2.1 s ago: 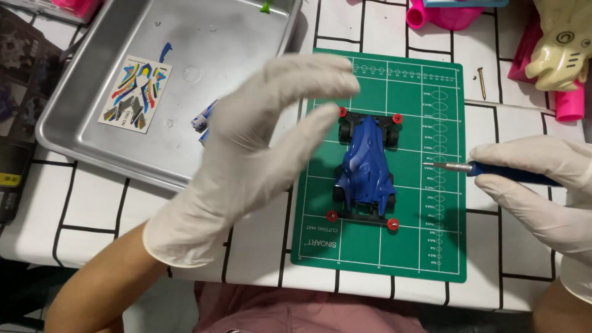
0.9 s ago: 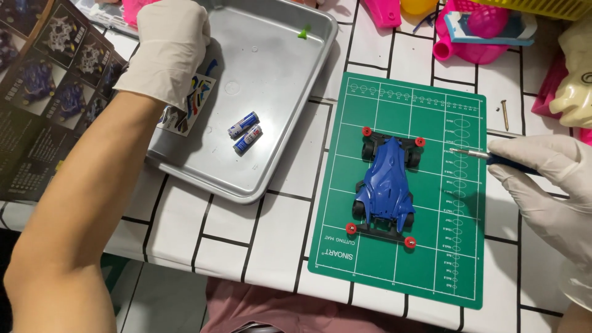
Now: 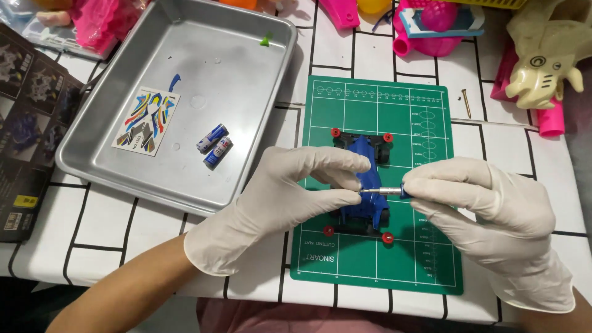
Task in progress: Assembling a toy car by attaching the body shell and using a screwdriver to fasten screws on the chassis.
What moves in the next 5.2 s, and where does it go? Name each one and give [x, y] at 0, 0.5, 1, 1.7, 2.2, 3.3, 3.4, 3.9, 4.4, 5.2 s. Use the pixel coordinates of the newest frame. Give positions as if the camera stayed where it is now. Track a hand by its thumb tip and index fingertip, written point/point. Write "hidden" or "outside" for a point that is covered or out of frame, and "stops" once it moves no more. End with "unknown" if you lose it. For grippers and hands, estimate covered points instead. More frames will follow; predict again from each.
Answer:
blue-handled screwdriver: [409, 191] [398, 196] [395, 197] [411, 196] [390, 178] [354, 101] [353, 101] [348, 101] [339, 106] [345, 106]
tiny metal screw: [360, 191] [355, 195] [355, 194] [356, 196] [345, 185] [329, 129] [330, 129] hidden hidden hidden
left hand: [359, 204]/[364, 165] [356, 207]/[359, 169] [356, 183]/[360, 165] [361, 196]/[364, 168] [348, 187]/[350, 159] [312, 134]/[314, 105] [310, 131]/[316, 105] [315, 131]/[328, 113] [316, 132]/[332, 118] [315, 133]/[334, 121]
right hand: [409, 200]/[411, 187] [405, 204]/[400, 191] [399, 205]/[398, 188] [396, 202]/[409, 184] [389, 188]/[409, 142] [351, 107]/[352, 66] [349, 108]/[351, 69] [345, 111]/[344, 71] [343, 107]/[336, 81] [350, 103]/[345, 72]

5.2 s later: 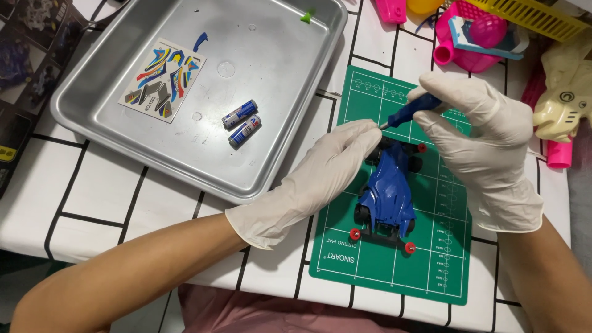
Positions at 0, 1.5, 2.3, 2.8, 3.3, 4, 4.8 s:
blue-handled screwdriver: [411, 110] [411, 109] [431, 106] [517, 133] [522, 140] [475, 189] [464, 196]
tiny metal screw: [196, 11] [196, 11] [196, 11] hidden hidden hidden [421, 193]
left hand: [375, 134]/[382, 122] [374, 133]/[383, 123] [376, 132]/[380, 117] outside outside/[203, 9] [421, 198]/[432, 160] [421, 204]/[433, 160]
right hand: [413, 108]/[426, 75] [420, 111]/[427, 73] [423, 112]/[438, 69] [521, 132]/[521, 131] [526, 142]/[526, 129] [479, 198]/[497, 183] [466, 204]/[487, 190]

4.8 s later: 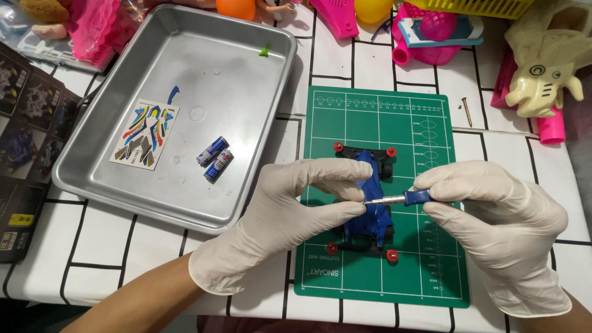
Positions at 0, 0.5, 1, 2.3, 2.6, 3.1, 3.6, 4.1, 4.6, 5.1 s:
blue-handled screwdriver: [418, 197] [416, 198] [415, 198] [456, 128] [457, 134] [441, 140] [436, 140] [431, 141] [422, 142] [420, 142]
tiny metal screw: [364, 203] [361, 200] [362, 201] [398, 141] [403, 154] [395, 159] [390, 160] stops
left hand: [364, 213]/[365, 170] [366, 204]/[363, 173] [362, 191]/[367, 175] [372, 221]/[376, 198] stops
right hand: [423, 205]/[438, 187] [421, 208]/[433, 187] [419, 208]/[430, 187] [450, 132]/[468, 104] [451, 141]/[482, 99] [432, 147]/[454, 105] [427, 147]/[447, 104] [423, 148]/[442, 108] [411, 147]/[429, 109] [418, 145]/[430, 110]

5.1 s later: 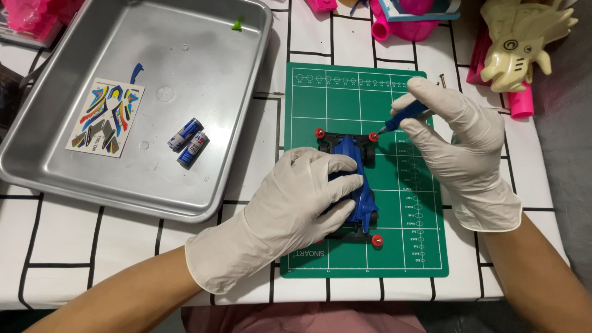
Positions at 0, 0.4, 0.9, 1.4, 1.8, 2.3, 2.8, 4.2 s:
blue-handled screwdriver: [402, 117] [401, 115] [402, 118] [401, 118] [402, 118] [403, 118] [408, 120] [427, 101]
left hand: [355, 203]/[360, 179] [355, 201]/[359, 179] [355, 202]/[358, 180] [354, 202]/[357, 179] [355, 202]/[358, 179] [353, 203]/[358, 178] [354, 202]/[357, 179] [333, 175]/[327, 163]
right hand: [400, 120]/[413, 83] [391, 119]/[407, 84] [406, 113]/[414, 87] [398, 121]/[411, 90] [411, 124]/[411, 83] [402, 125]/[414, 85] [400, 128]/[420, 82] [426, 109]/[437, 103]

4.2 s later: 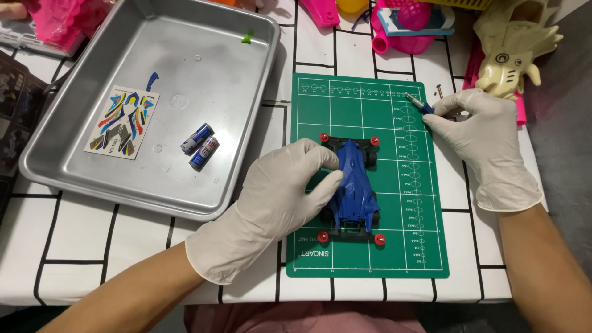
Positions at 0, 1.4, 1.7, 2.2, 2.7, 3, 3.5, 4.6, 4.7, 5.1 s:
colorful sticker sheet: [122, 122] [122, 122] [145, 131] [151, 134] stops
small blue plastic fin: [153, 80] hidden hidden [138, 71] hidden hidden hidden hidden hidden hidden
left hand: [339, 176]/[333, 165] [149, 87]/[164, 77] [139, 86]/[160, 82] [144, 79]/[157, 73] [356, 202]/[367, 201] [370, 200]/[378, 207] [368, 192]/[390, 184] [372, 204]/[363, 200] [373, 217]/[362, 200] [347, 197]/[358, 161]
right hand: [425, 116]/[435, 111] [392, 143]/[394, 137] [388, 148]/[387, 144] [393, 144]/[395, 132] [385, 194]/[375, 177] [377, 225]/[377, 207] [379, 213]/[384, 200] [372, 196]/[367, 193] [375, 193]/[364, 194] [368, 197]/[358, 206]

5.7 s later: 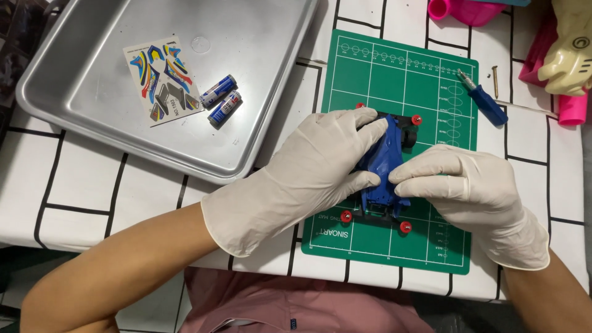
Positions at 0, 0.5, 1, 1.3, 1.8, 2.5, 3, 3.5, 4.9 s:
left hand: [377, 183]/[379, 134] [377, 183]/[372, 145] [376, 181]/[375, 141] [374, 182]/[375, 139] [373, 181]/[378, 136] [371, 181]/[379, 133] [373, 181]/[380, 134] [375, 183]/[382, 137] [380, 178]/[353, 164]
right hand: [414, 175]/[397, 190] [410, 174]/[392, 187] [394, 185]/[381, 185] [404, 196]/[380, 188] [395, 199]/[382, 193] [387, 188]/[380, 191] [386, 194]/[384, 195] [389, 212]/[409, 175] [450, 145]/[449, 148]

